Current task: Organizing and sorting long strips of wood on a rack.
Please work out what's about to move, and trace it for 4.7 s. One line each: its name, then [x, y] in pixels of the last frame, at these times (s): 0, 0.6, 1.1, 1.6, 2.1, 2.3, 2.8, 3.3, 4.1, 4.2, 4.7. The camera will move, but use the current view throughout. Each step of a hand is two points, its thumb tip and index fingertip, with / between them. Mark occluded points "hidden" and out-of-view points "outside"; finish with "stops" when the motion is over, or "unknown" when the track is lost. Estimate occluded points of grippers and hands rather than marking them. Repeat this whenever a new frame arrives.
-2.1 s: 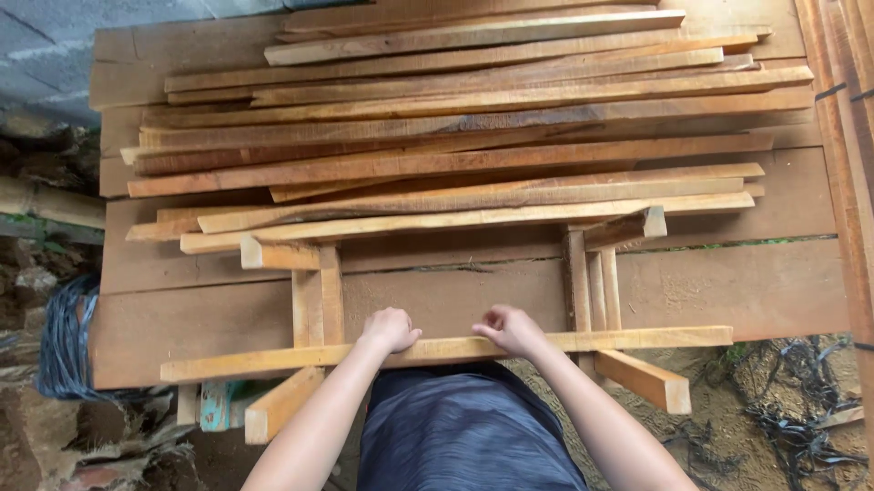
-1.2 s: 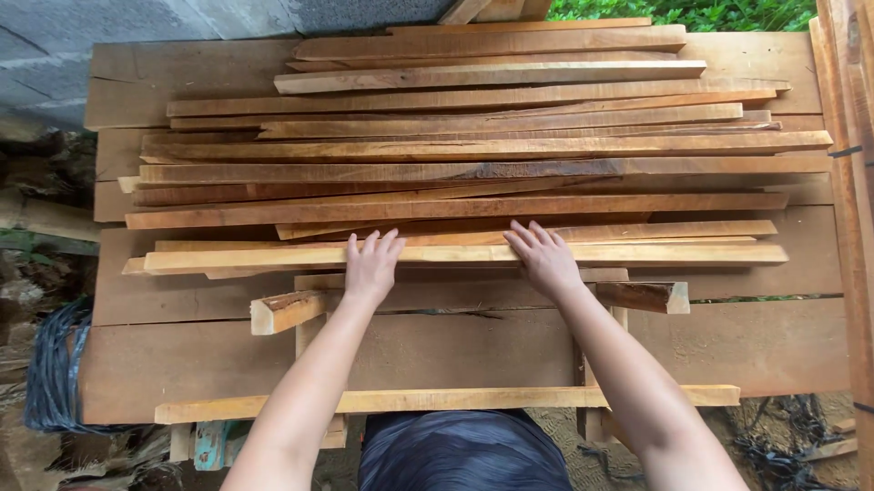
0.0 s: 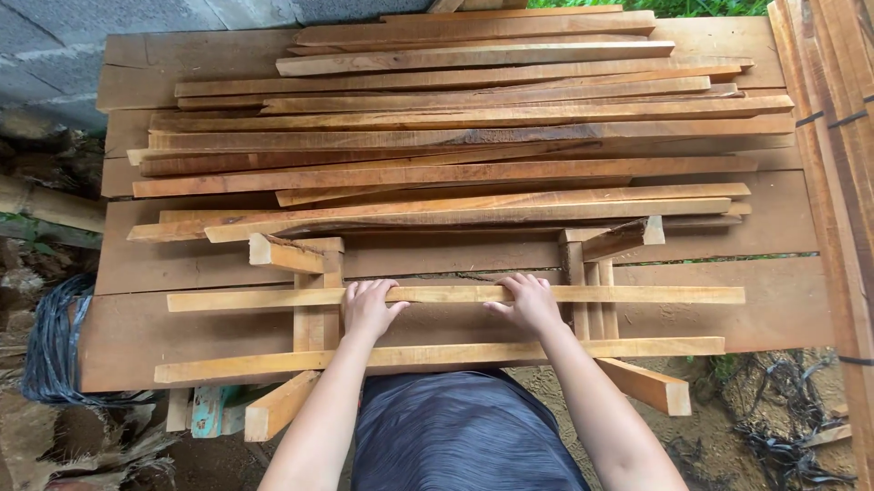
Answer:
pale yellow wood strip: [456, 293] [453, 330] [456, 331] [446, 328] [445, 330] [446, 330] [446, 329] [445, 328] [450, 336] stops
pale wood strip with bark edge: [467, 217] [467, 217] [467, 217] [467, 217] [467, 217] [467, 217] [467, 217] [467, 217] [467, 217] [467, 210] [458, 143]
left hand: [403, 307]/[395, 288] [407, 357]/[392, 324] [409, 353]/[398, 319] [410, 354]/[395, 316] [410, 352]/[398, 320] [410, 354]/[397, 323] [414, 354]/[398, 317] [414, 352]/[399, 324] [412, 264]/[408, 239] [406, 244]/[400, 212] [381, 150]/[385, 135]
right hand: [493, 306]/[498, 287] [487, 337]/[499, 325] [457, 344]/[481, 332] [452, 338]/[462, 318] [453, 340]/[466, 323] [452, 344]/[466, 326] [454, 338]/[465, 318] [442, 350]/[468, 336] [489, 245]/[497, 212] [497, 235]/[503, 199] [506, 157]/[508, 128]

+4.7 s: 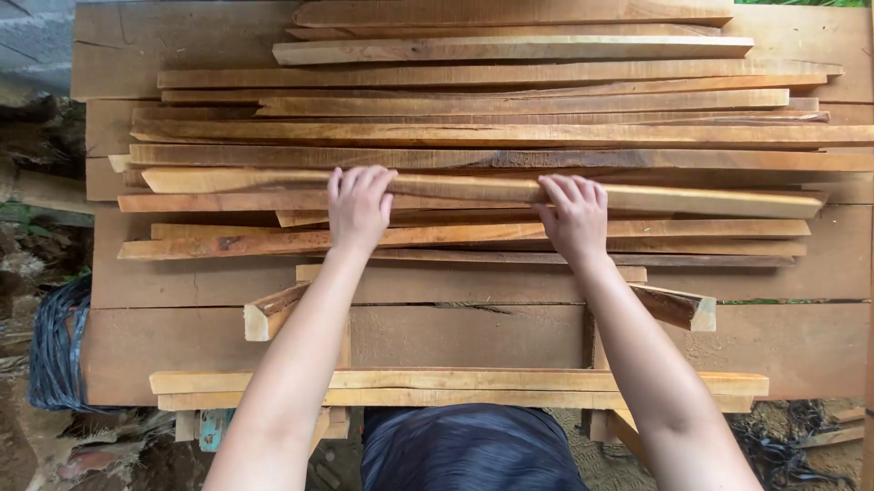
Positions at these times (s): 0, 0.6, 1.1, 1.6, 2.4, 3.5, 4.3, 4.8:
pale wood strip with bark edge: [478, 188] [502, 159] stops
orange wood strip with dark knot: [462, 233] [459, 238] [459, 274] [468, 372] [476, 349] [475, 358] stops
left hand: [389, 192]/[394, 174] [401, 254]/[393, 231] [388, 301]/[372, 267] [406, 404]/[399, 373] [412, 377]/[405, 348] [424, 416]/[427, 389] stops
right hand: [533, 208]/[538, 178] [503, 251]/[512, 222] [544, 294]/[556, 261] [544, 399]/[552, 372] [515, 366]/[518, 348] [464, 389]/[477, 369] [467, 387]/[468, 364] [451, 391]/[467, 370]

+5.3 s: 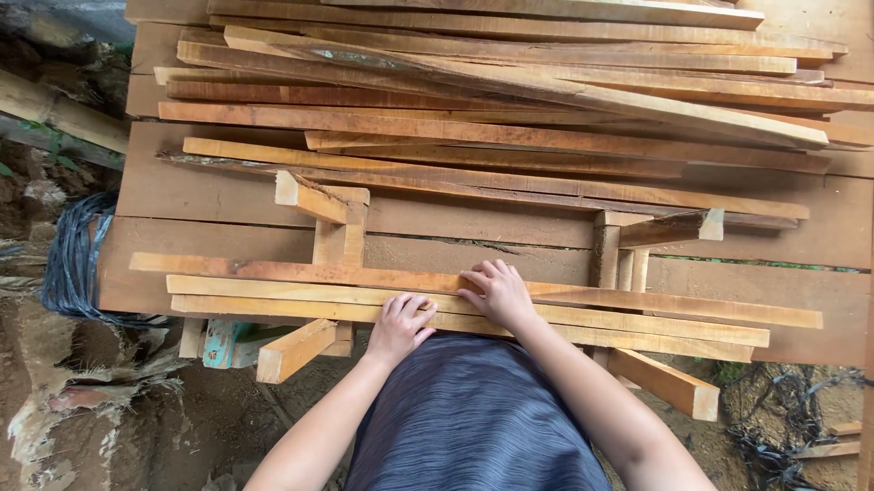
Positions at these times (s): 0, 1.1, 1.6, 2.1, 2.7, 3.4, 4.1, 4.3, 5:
pale wood strip with bark edge: [524, 83] [524, 83] [524, 83] [507, 67] [471, 129] [480, 157] stops
orange wood strip with dark knot: [475, 286] [480, 288] [472, 269] stops
brown wood strip with dark patch: [517, 96] [517, 96] [517, 96] [517, 96] [517, 96] [485, 120] [498, 113] stops
long golden wood strip: [535, 72] [535, 72] [535, 72] [535, 72] [535, 72] [535, 72] [508, 96] [509, 84] [470, 275]
left hand: [432, 330]/[435, 308] [445, 322]/[436, 287] [431, 216]/[426, 189] [437, 114]/[429, 78] [445, 93]/[431, 93] [431, 111]/[419, 105] [428, 91]/[416, 64] [419, 83]/[413, 57] [421, 272]/[398, 253]
right hand: [462, 290]/[466, 273] [453, 298]/[476, 288] [512, 209]/[530, 181] [534, 107]/[555, 72] [527, 146]/[531, 134] [542, 119]/[554, 114] [537, 97]/[546, 79] [538, 99]/[552, 75] [527, 290]/[542, 276]

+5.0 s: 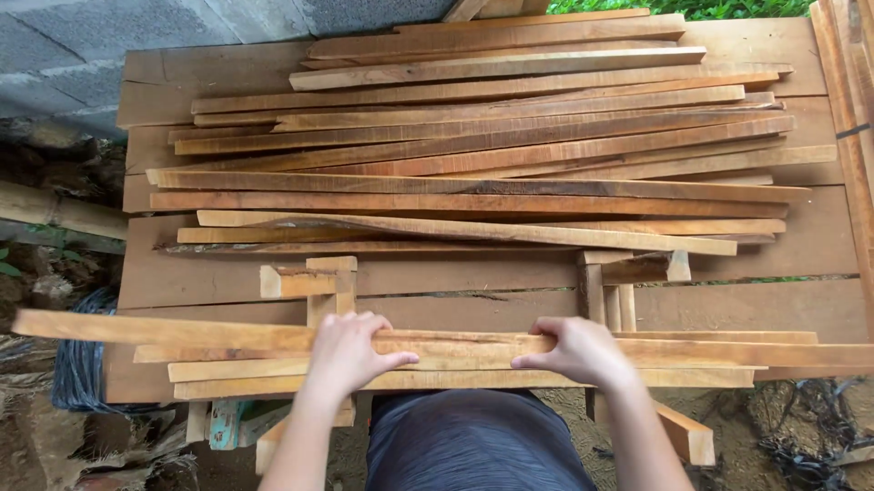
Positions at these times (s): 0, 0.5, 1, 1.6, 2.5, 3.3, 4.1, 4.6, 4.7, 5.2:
long golden wood strip: [462, 348] [484, 352] [480, 370] [479, 368] [482, 363] [475, 364] [472, 367] stops
left hand: [411, 355]/[388, 334] [411, 368]/[400, 345] [401, 382]/[397, 360] [399, 382]/[400, 358] [419, 376]/[417, 354] [426, 379]/[424, 356] [431, 377]/[429, 354] [451, 383]/[447, 359] [454, 382]/[448, 358] [464, 342]/[448, 341]
right hand: [518, 363]/[533, 343] [497, 365]/[504, 347] [499, 382]/[498, 360] [500, 382]/[500, 361] [492, 374]/[497, 356] [491, 381]/[497, 353] [478, 365]/[487, 347] [450, 341]/[479, 338] [450, 342]/[478, 339] [463, 290]/[471, 293]

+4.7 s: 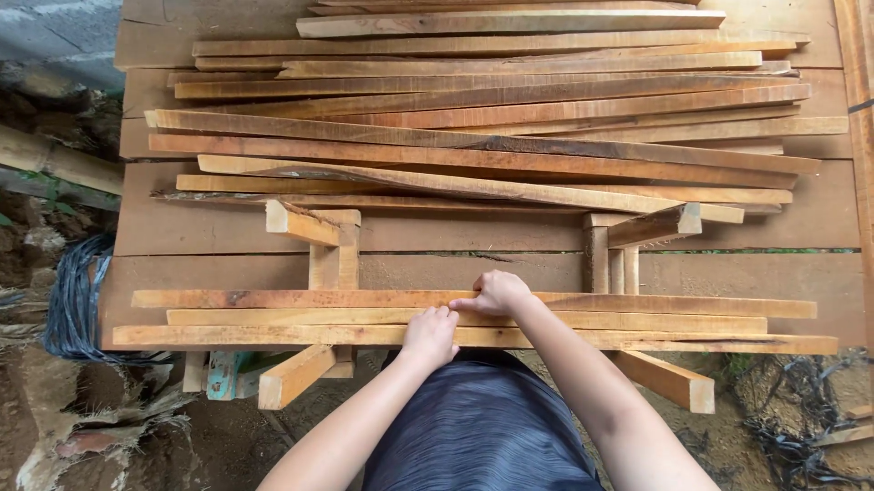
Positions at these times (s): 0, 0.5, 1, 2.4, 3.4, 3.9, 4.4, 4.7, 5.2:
long reddish wood strip: [472, 158] [472, 158] [472, 158] [495, 185] [497, 314] [500, 317] [498, 318] [499, 314] [504, 310]
left hand: [455, 348]/[450, 324] [467, 307]/[450, 307] [420, 167]/[412, 130] [428, 201]/[417, 165] [423, 332]/[415, 305] [428, 338]/[422, 307] [427, 335]/[418, 313] [427, 333]/[418, 312] [432, 335]/[425, 296]
right hand: [453, 306]/[481, 305] [467, 255]/[475, 259] [504, 169]/[521, 128] [573, 205]/[599, 168] [514, 321]/[520, 307] [505, 330]/[522, 310] [493, 330]/[503, 315] [493, 326]/[504, 312] [490, 321]/[496, 300]

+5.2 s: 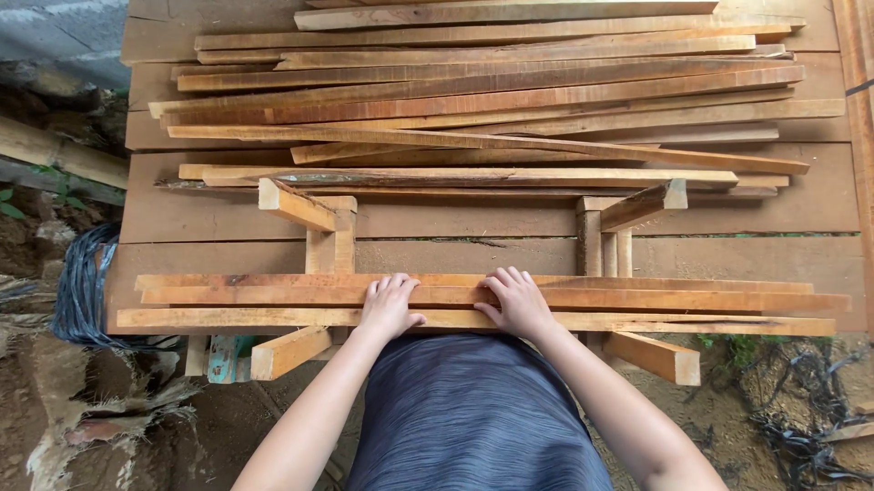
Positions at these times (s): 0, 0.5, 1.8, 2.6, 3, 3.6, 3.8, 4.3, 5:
pale wood strip with bark edge: [470, 176] [470, 176] [470, 176] [470, 176] [470, 176] [470, 176] [470, 176] [460, 183] [465, 194]
long reddish wood strip: [492, 296] [491, 301] [485, 301] [486, 297] [481, 297] [480, 252] [481, 252] [473, 254] [473, 254]
left hand: [421, 321]/[416, 283] [420, 322]/[416, 286] [423, 322]/[424, 274] [439, 330]/[443, 290] [444, 329]/[444, 289] [441, 270]/[435, 243] [444, 257]/[431, 224] [419, 207]/[411, 181] [407, 217]/[397, 187]
right hand: [478, 306]/[483, 286] [473, 313]/[479, 292] [459, 312]/[465, 299] [454, 306]/[480, 277] [464, 306]/[466, 286] [464, 252]/[466, 244] [479, 225]/[479, 210] [490, 198]/[497, 176] [535, 219]/[547, 185]

